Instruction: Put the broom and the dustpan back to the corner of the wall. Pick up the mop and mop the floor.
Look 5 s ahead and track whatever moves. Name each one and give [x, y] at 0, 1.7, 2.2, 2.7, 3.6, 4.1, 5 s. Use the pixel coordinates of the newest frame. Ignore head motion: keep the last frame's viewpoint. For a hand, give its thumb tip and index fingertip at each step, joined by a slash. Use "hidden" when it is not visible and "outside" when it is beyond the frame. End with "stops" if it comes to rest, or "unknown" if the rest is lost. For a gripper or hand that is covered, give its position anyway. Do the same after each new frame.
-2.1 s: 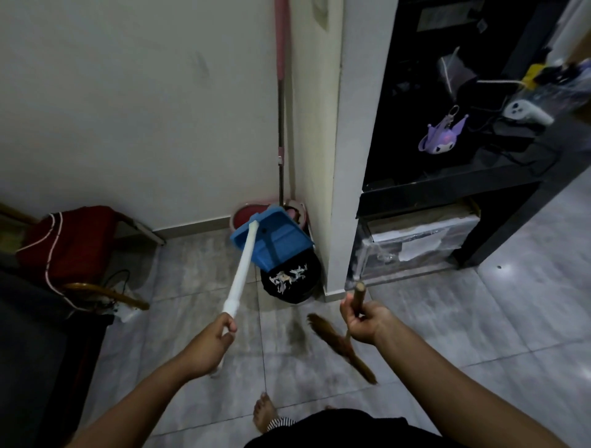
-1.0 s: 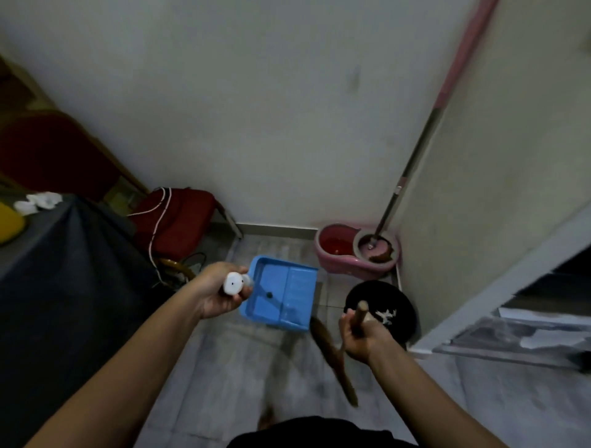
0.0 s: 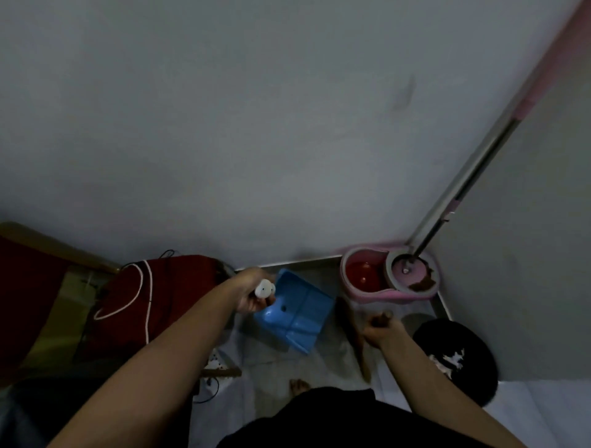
blue dustpan with white handle: [295, 311] [300, 282] [307, 298] [311, 298] [311, 298] [311, 298] hidden
brown broom with wooden handle: [357, 338] [284, 210] [292, 196] [298, 201] [298, 209] [298, 209] hidden
left hand: [272, 280]/[275, 288] [288, 195]/[292, 202] [295, 197]/[302, 198] [284, 194]/[293, 190] [290, 210]/[292, 213] [329, 237]/[334, 234] [475, 175]/[463, 165]
right hand: [375, 315]/[381, 315] [292, 203]/[291, 197] [303, 184]/[300, 178] [308, 177]/[300, 180] [333, 218]/[340, 232] [384, 280]/[409, 288] [547, 166]/[582, 169]

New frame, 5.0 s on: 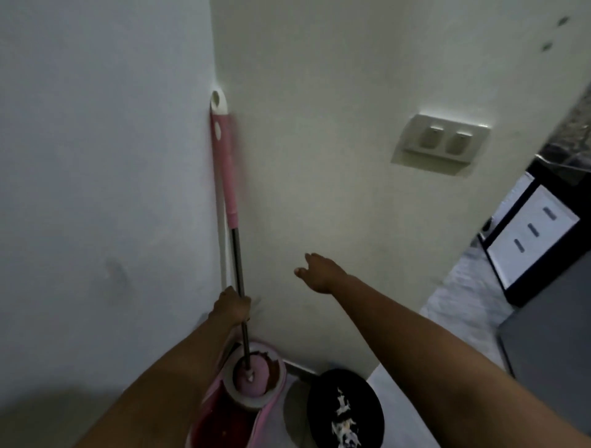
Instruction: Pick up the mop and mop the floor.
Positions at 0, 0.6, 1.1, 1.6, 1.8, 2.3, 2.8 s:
pink spin mop: [236, 254] [237, 245] [274, 264] [392, 252] [558, 313] outside outside
left hand: [248, 293]/[229, 286] [248, 263]/[236, 259] [278, 280]/[274, 286] [391, 277]/[375, 282] [550, 353]/[508, 348] outside outside
right hand: [292, 265]/[305, 250] [230, 219]/[235, 210] [267, 236]/[274, 234] [432, 195]/[443, 185] outside unknown

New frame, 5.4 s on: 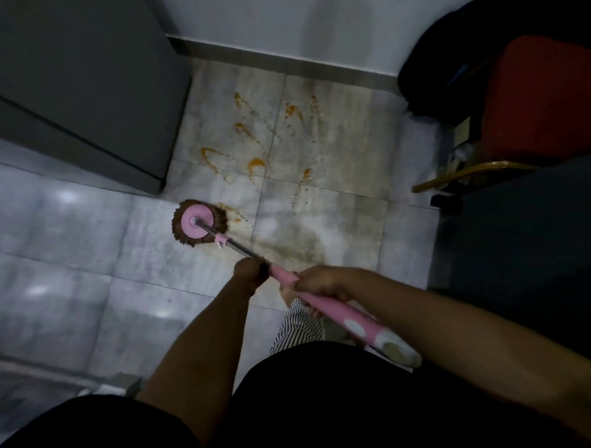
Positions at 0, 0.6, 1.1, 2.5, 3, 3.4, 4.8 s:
pink spin mop: [259, 261] [283, 279] [403, 345] [382, 335] [465, 388] [384, 284] [398, 326]
left hand: [254, 253]/[257, 256] [297, 274]/[295, 282] [415, 344]/[405, 349] [391, 328]/[390, 345] [462, 380]/[460, 388] [382, 275]/[378, 284] [408, 327]/[399, 337]
right hand: [290, 282]/[295, 287] [330, 312]/[330, 316] [482, 412]/[466, 411] [439, 389]/[439, 397] outside [421, 324]/[422, 344] [436, 388]/[433, 410]

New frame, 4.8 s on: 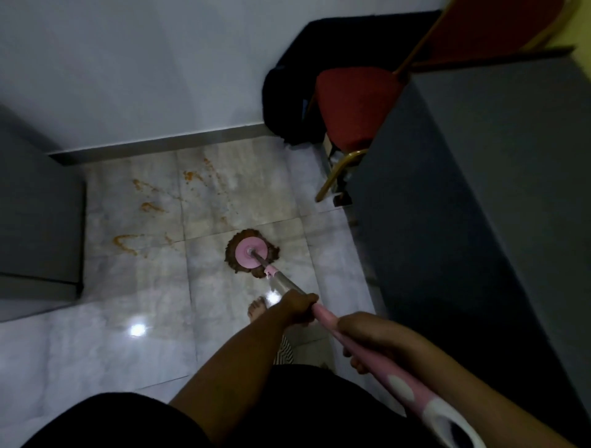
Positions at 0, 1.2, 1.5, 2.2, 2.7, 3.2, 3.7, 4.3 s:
pink spin mop: [295, 292] [231, 178] [209, 128] [196, 144] [164, 145] [200, 187] [149, 212] [202, 242]
left hand: [313, 293]/[308, 304] [248, 184]/[246, 192] [220, 137]/[218, 146] [204, 148]/[200, 159] [175, 148]/[183, 160] [222, 192]/[227, 201] [162, 212]/[170, 223] [236, 242]/[242, 249]
right hand: [328, 320]/[334, 339] [247, 186]/[247, 191] [224, 135]/[225, 140] [211, 136]/[217, 150] [179, 142]/[190, 156] [223, 183]/[227, 195] [175, 214]/[186, 226] [232, 230]/[257, 242]

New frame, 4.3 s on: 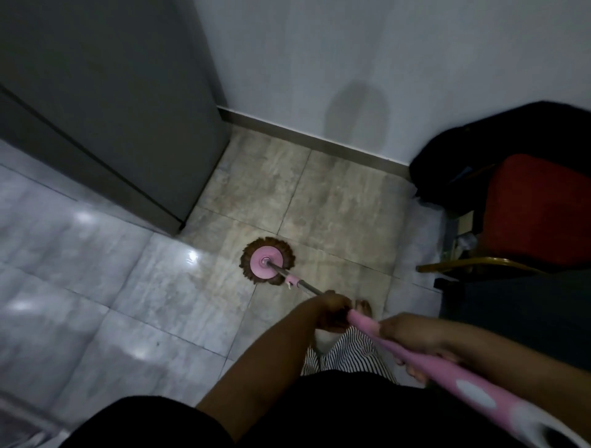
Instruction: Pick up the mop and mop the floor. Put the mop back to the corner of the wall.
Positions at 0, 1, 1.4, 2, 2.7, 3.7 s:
pink spin mop: [323, 297] [340, 313] [254, 437] hidden hidden hidden
left hand: [350, 311]/[352, 320] [333, 297]/[319, 282] [263, 355]/[240, 341] outside unknown
right hand: [370, 323]/[384, 345] [382, 271]/[354, 308] unknown

